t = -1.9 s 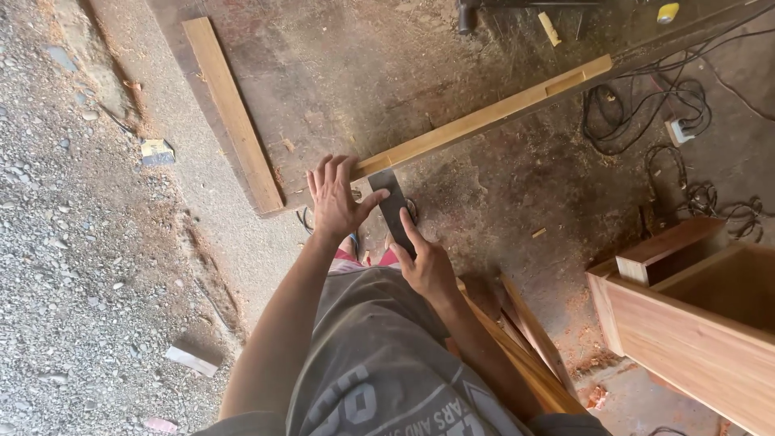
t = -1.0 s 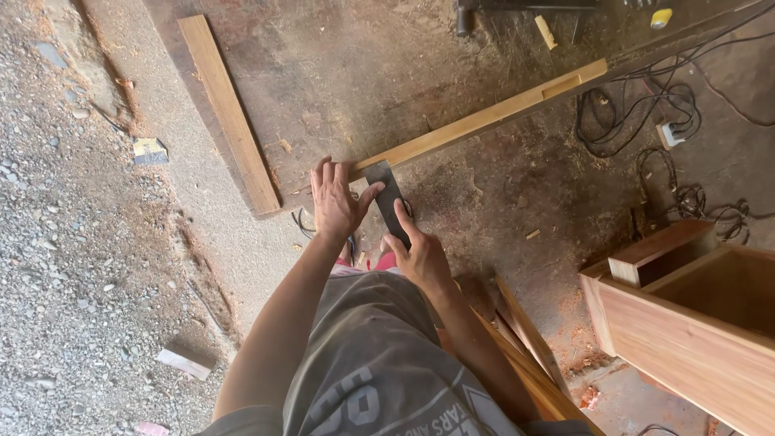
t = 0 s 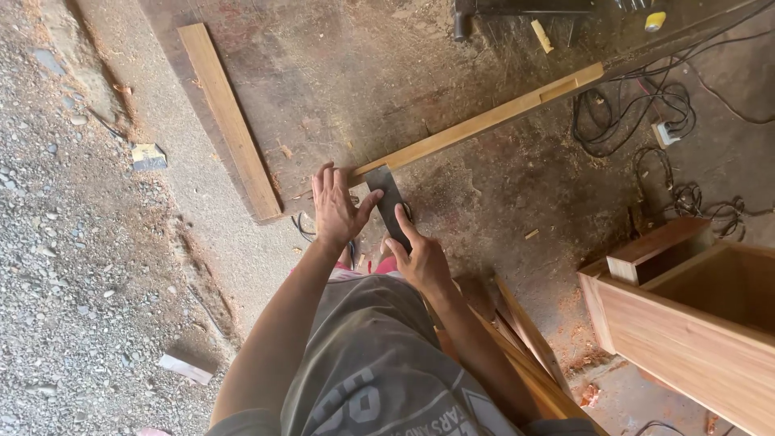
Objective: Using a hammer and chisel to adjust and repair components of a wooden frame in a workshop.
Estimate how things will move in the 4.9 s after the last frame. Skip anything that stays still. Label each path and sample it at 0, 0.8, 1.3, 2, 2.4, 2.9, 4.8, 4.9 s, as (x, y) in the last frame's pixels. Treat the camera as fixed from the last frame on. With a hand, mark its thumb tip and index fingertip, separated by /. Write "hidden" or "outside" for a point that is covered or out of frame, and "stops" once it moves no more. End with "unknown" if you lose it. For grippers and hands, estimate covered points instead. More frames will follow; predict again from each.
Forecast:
wide chisel with dark blade and wooden handle: (392, 212) (393, 217) (406, 211) (619, 102) outside outside outside outside
small metal hinge: (572, 34) (572, 34) (572, 34) (572, 34) (572, 34) (572, 34) hidden (559, 48)
left hand: (383, 194)/(351, 167) (379, 199)/(347, 172) (383, 200)/(352, 165) (381, 186)/(369, 165) (483, 106)/(469, 94) (513, 117)/(501, 114) (442, 153)/(436, 150) (450, 140)/(443, 139)
right hand: (388, 240)/(399, 204) (387, 247)/(398, 212) (406, 240)/(420, 203) (582, 141)/(617, 103) (691, 17)/outside outside (542, 63)/(536, 57) (573, 36)/(567, 22)

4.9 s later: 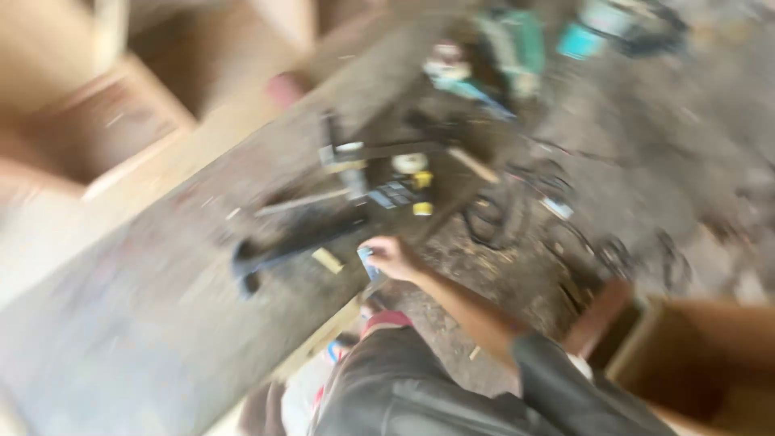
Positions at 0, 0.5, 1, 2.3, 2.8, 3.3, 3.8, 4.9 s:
wooden framed cabinet door: (297, 361) (297, 361) (297, 361) (297, 361) (297, 361) (282, 375) stops
small metal hinge: (368, 263) (283, 393) outside outside outside outside outside outside
left hand: (283, 379)/(282, 374) (296, 384)/(300, 374) outside/(268, 431) outside outside outside outside outside
right hand: (367, 260)/(359, 250) (296, 358)/(282, 348) (280, 426)/(275, 420) outside (305, 424)/(284, 410) (351, 362)/(341, 331) (352, 361)/(350, 326) (384, 333)/(366, 319)

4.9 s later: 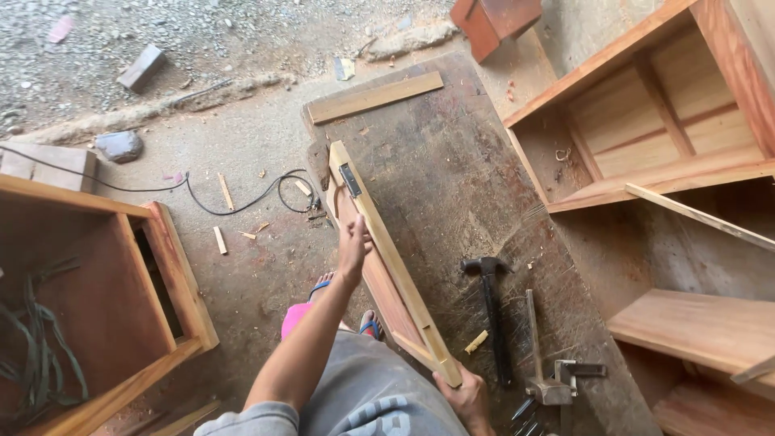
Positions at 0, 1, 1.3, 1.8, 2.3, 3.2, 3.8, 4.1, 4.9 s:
wooden framed cabinet door: (390, 264) (409, 266) (410, 245) (395, 169) (351, 145) (327, 138) (328, 142) (339, 145) (331, 142)
left hand: (358, 217)/(360, 221) (401, 228)/(387, 237) (392, 189)/(385, 203) (315, 132)/(302, 105) (315, 108)/(289, 76) (311, 86)/(291, 63) (312, 85)/(293, 53) (317, 92)/(297, 60) (304, 80)/(299, 59)
right hand: (437, 374)/(447, 356) (466, 369)/(470, 348) (479, 356)/(489, 332) (435, 257)/(446, 233) (419, 227)/(431, 202) (402, 216)/(416, 184) stops

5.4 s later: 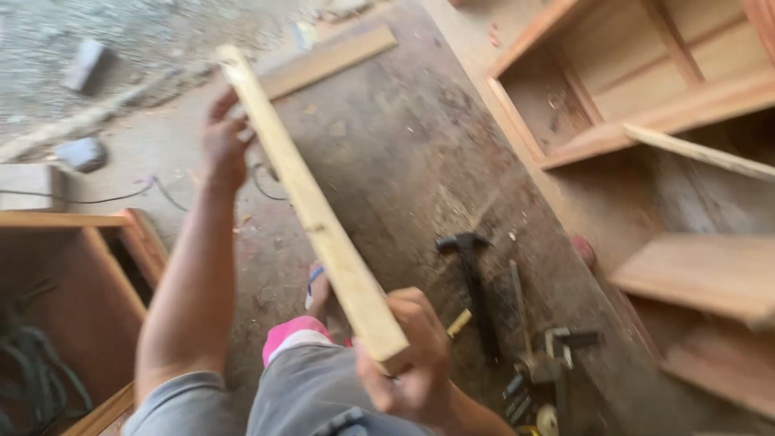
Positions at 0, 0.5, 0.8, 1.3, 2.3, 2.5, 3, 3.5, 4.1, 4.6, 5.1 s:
wooden framed cabinet door: (305, 206) (350, 229) (349, 222) (348, 219) (352, 221) (352, 222) (325, 191) (298, 167) (270, 165) (317, 199) (356, 255)
small metal hinge: (231, 69) (261, 96) (270, 91) (278, 88) (283, 89) (284, 91) (246, 68) stops
left hand: (247, 121)/(238, 90) (278, 92)/(276, 95) (283, 94)/(279, 99) (272, 92)/(277, 88) (273, 93)/(274, 98) (259, 92)/(282, 96) (271, 131)/(247, 103) (270, 132)/(267, 113) (261, 129)/(262, 118) (258, 121)/(276, 130) (359, 219)/(334, 204)
right hand: (365, 345)/(372, 311) (406, 351)/(418, 323) (405, 350)/(417, 322) (404, 341)/(412, 320) (408, 341)/(415, 320) (409, 344)/(416, 319) (372, 309)/(383, 282) (338, 298)/(347, 264) (318, 304)/(333, 263) (368, 340)/(379, 308) (420, 372)/(425, 361)

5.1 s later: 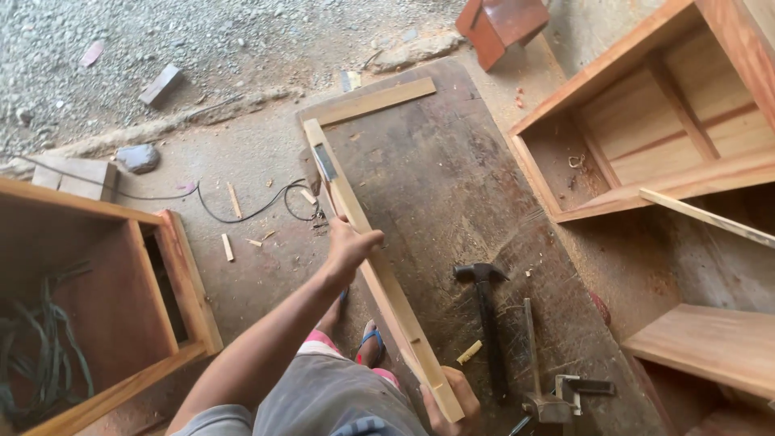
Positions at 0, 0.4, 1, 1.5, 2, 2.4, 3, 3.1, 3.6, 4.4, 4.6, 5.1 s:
wooden framed cabinet door: (373, 266) (381, 279) (379, 275) (378, 272) (376, 272) (374, 271) (379, 271) (379, 267) (371, 255) (338, 184) (330, 181) (324, 179)
small metal hinge: (325, 162) (325, 162) (313, 176) (301, 176) (302, 174) (313, 178) (328, 183) (304, 115) stops
left hand: (378, 234)/(356, 219) (387, 257)/(354, 236) (332, 191)/(326, 194) (339, 189)/(328, 193) (331, 187)/(328, 191) (336, 187)/(332, 190) (342, 195)/(336, 199) (337, 201)/(343, 201) (336, 201)/(337, 183) (317, 165)/(312, 142) (310, 164)/(303, 146) (309, 153)/(285, 126)
right hand: (424, 388)/(430, 377) (425, 390)/(434, 367) (422, 389)/(432, 365) (415, 393)/(432, 365) (414, 393)/(432, 364) (416, 391)/(429, 364) (419, 383)/(424, 361) (421, 379)/(425, 363) (408, 349)/(414, 335) (357, 249)/(374, 253) (351, 247)/(367, 249) (344, 245)/(367, 250)

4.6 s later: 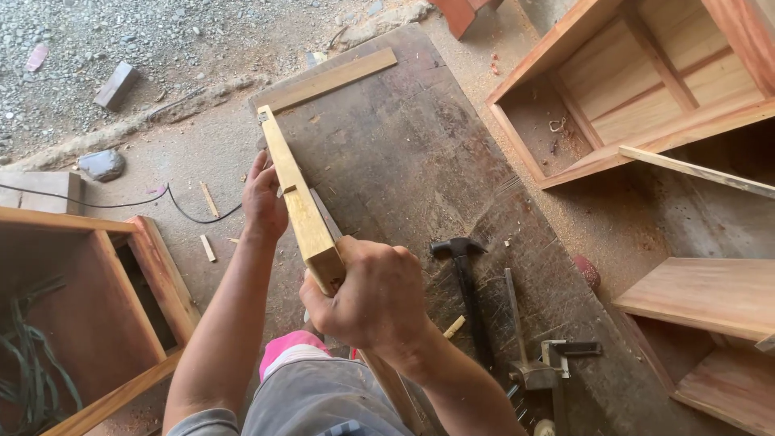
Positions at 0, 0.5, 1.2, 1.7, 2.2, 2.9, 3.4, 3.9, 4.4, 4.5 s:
wooden framed cabinet door: (294, 190) (287, 189) (292, 200) (284, 198) (293, 200) (347, 252) (355, 255) (353, 257) stops
small metal hinge: (263, 116) (263, 116) (263, 116) (263, 116) (263, 116) (263, 116) (263, 116) (254, 156) (246, 157) (245, 159)
left hand: (277, 168)/(268, 149) (275, 156)/(247, 128) (274, 152)/(244, 117) (283, 150)/(218, 119) (253, 142)/(271, 151) (331, 195)/(313, 189) (318, 187)/(309, 190) (313, 180)/(308, 179) stops
right hand: (311, 272)/(331, 270) (305, 270)/(332, 272) (293, 275)/(320, 277) (287, 276)/(315, 281) (321, 301)/(335, 290) (398, 357)/(406, 333) (402, 363)/(417, 326) (395, 359)/(417, 324) (389, 340)/(412, 312) (387, 339)/(410, 313)

